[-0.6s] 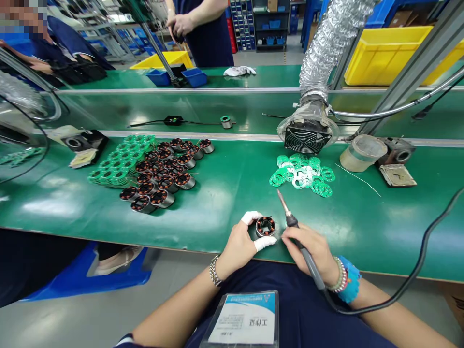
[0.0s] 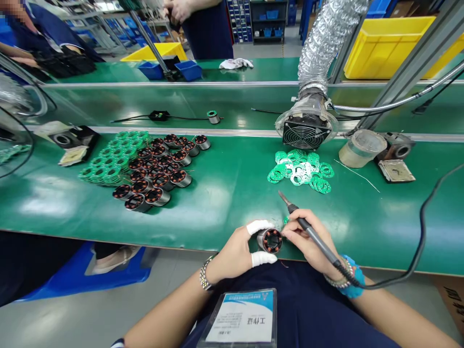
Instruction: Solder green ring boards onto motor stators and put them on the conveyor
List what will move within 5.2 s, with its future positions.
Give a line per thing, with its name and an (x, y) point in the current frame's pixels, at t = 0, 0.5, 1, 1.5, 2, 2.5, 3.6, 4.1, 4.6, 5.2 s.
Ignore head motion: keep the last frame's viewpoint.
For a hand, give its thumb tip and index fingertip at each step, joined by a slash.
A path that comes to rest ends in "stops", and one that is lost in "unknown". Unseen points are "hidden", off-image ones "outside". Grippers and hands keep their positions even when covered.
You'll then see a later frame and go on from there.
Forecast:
soldering iron: (308, 230) (311, 239) (338, 236) (334, 237) (333, 236) (333, 237) (336, 237) (354, 217) (343, 221) (328, 226)
motor stator with copper windings: (270, 241) (268, 239) (270, 228) (272, 227) (272, 227) (272, 227) (272, 226) (271, 227) (271, 228) (278, 228)
green ring board: (286, 221) (289, 223) (290, 223) (290, 223) (290, 223) (290, 223) (290, 223) (290, 223) (290, 223) (302, 221)
left hand: (277, 259)/(275, 229) (274, 252)/(279, 226) (277, 241)/(277, 219) (278, 240)/(277, 219) (278, 241)/(277, 218) (278, 240)/(277, 218) (279, 240)/(277, 218) (278, 239)/(278, 218) (278, 240)/(278, 219) (283, 245)/(284, 218)
right hand: (286, 231)/(289, 220) (298, 234)/(292, 230) (317, 231)/(310, 227) (314, 233)/(307, 230) (314, 234)/(308, 230) (314, 234)/(307, 230) (316, 234)/(309, 230) (340, 211)/(335, 203) unknown

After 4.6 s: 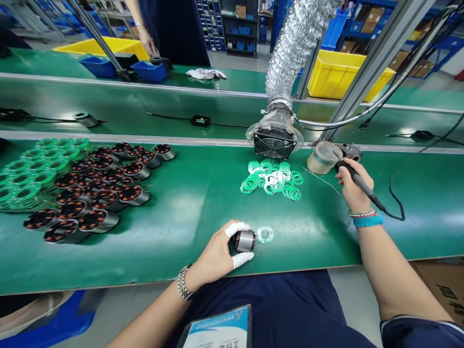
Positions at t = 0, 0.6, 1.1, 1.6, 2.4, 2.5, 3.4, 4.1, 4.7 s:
soldering iron: (310, 226) (297, 233) (297, 226) (291, 226) (262, 234) (261, 235) (282, 232) (276, 230) (269, 241)
green ring board: (265, 234) (276, 229) (274, 230) (273, 232) (252, 239) (252, 241) (245, 241) (245, 243) (251, 241)
left hand: (252, 252)/(251, 230) (256, 258)/(257, 229) (257, 253)/(254, 225) (256, 255)/(250, 228) (254, 253)/(243, 231) (254, 253)/(243, 232) (248, 254)/(252, 242) (248, 254)/(252, 243) (237, 255)/(238, 235)

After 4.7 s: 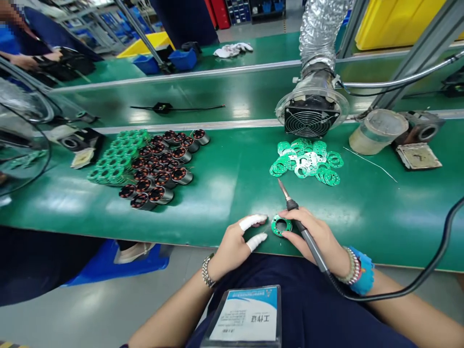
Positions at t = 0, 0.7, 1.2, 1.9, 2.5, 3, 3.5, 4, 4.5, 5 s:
soldering iron: (302, 228) (291, 226) (292, 230) (325, 243) (322, 232) (300, 233) (302, 231) (301, 234) (292, 232) (316, 244)
left hand: (269, 238)/(269, 219) (278, 229)/(273, 227) (276, 227)/(273, 227) (274, 225)/(271, 225) (276, 225)/(271, 225) (277, 237)/(275, 235) (269, 237)/(268, 247) (279, 237)/(276, 236) (277, 233)/(274, 234) (275, 230)/(271, 233)
right hand: (287, 233)/(282, 218) (278, 223)/(270, 221) (281, 226)/(272, 220) (308, 237)/(297, 232) (303, 234)/(291, 225) (285, 236)/(278, 219) (287, 236)/(280, 222) (286, 238)/(281, 220) (278, 227)/(269, 221) (301, 239)/(291, 227)

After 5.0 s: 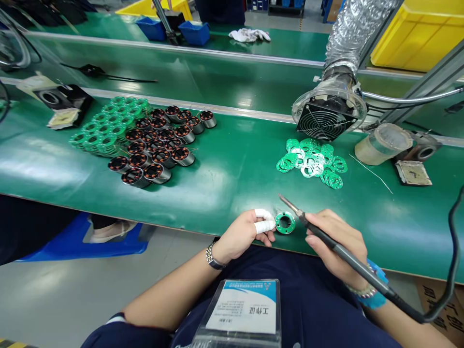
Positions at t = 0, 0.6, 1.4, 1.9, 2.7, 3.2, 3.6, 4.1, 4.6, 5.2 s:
soldering iron: (326, 240) (333, 246) (305, 230) (305, 234) (307, 232) (336, 251) (332, 251) (314, 233) (308, 219) (306, 222)
motor stator with copper windings: (284, 223) (285, 224) (285, 225) (286, 225) (284, 224) (286, 224) (286, 224) (286, 223) (284, 214) (284, 214)
green ring board: (285, 222) (285, 222) (285, 223) (286, 223) (284, 222) (286, 222) (286, 222) (286, 221) (284, 212) (284, 213)
left hand: (280, 224)/(274, 226) (279, 224)/(274, 227) (280, 234)/(275, 226) (275, 230)/(277, 232) (281, 225)/(275, 226) (277, 225)/(274, 225) (276, 224)/(274, 225) (276, 223)/(273, 225) (276, 215)/(273, 216) (273, 220)/(273, 217)
right hand: (308, 235)/(303, 221) (314, 241)/(303, 235) (290, 232)/(282, 220) (289, 234)/(285, 219) (294, 226)/(285, 221) (319, 245)/(306, 240) (315, 245)/(303, 240) (292, 237)/(295, 218) (288, 222)/(290, 205) (287, 222)/(289, 206)

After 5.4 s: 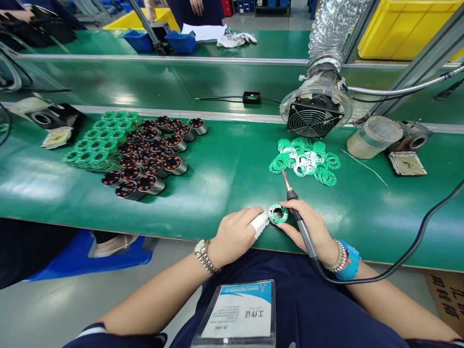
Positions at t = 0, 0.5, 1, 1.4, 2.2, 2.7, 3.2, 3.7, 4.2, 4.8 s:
left hand: (261, 225)/(265, 217) (268, 219)/(267, 224) (267, 217)/(264, 226) (274, 217)/(267, 223) (269, 215)/(268, 222) (261, 222)/(265, 216) (266, 215)/(267, 225) (261, 220)/(264, 217) (271, 218)/(265, 223) (276, 207)/(272, 209)

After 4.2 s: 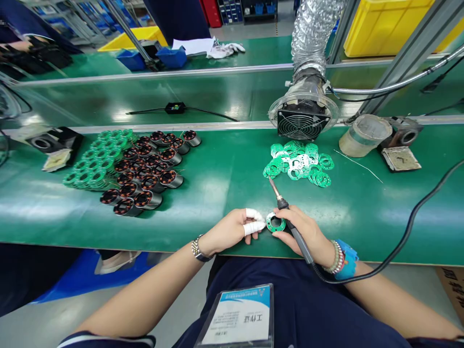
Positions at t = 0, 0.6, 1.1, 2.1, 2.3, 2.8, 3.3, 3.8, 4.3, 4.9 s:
soldering iron: (293, 228) (294, 228) (302, 230) (298, 227) (299, 227) (298, 228) (298, 229) (297, 229) (381, 161) (339, 180)
motor stator with copper windings: (276, 223) (276, 223) (278, 222) (278, 221) (278, 222) (278, 223) (277, 223) (277, 223) (273, 210) (245, 113)
green ring board: (276, 221) (276, 221) (278, 221) (278, 221) (278, 220) (278, 221) (277, 221) (277, 221) (273, 207) (247, 109)
left hand: (268, 224)/(262, 230) (271, 214)/(268, 215) (270, 224)/(267, 231) (267, 220)/(265, 228) (267, 223)/(266, 226) (265, 225)/(264, 224) (270, 226)/(264, 230) (273, 217)/(267, 223) (281, 219)/(282, 199) (257, 113)/(245, 102)
right hand: (277, 233)/(274, 219) (276, 232)/(274, 218) (284, 235)/(281, 216) (281, 231)/(278, 217) (281, 231)/(278, 217) (280, 231)/(278, 217) (280, 232)/(277, 219) (280, 234)/(278, 219) (360, 161)/(367, 149) (324, 187)/(325, 172)

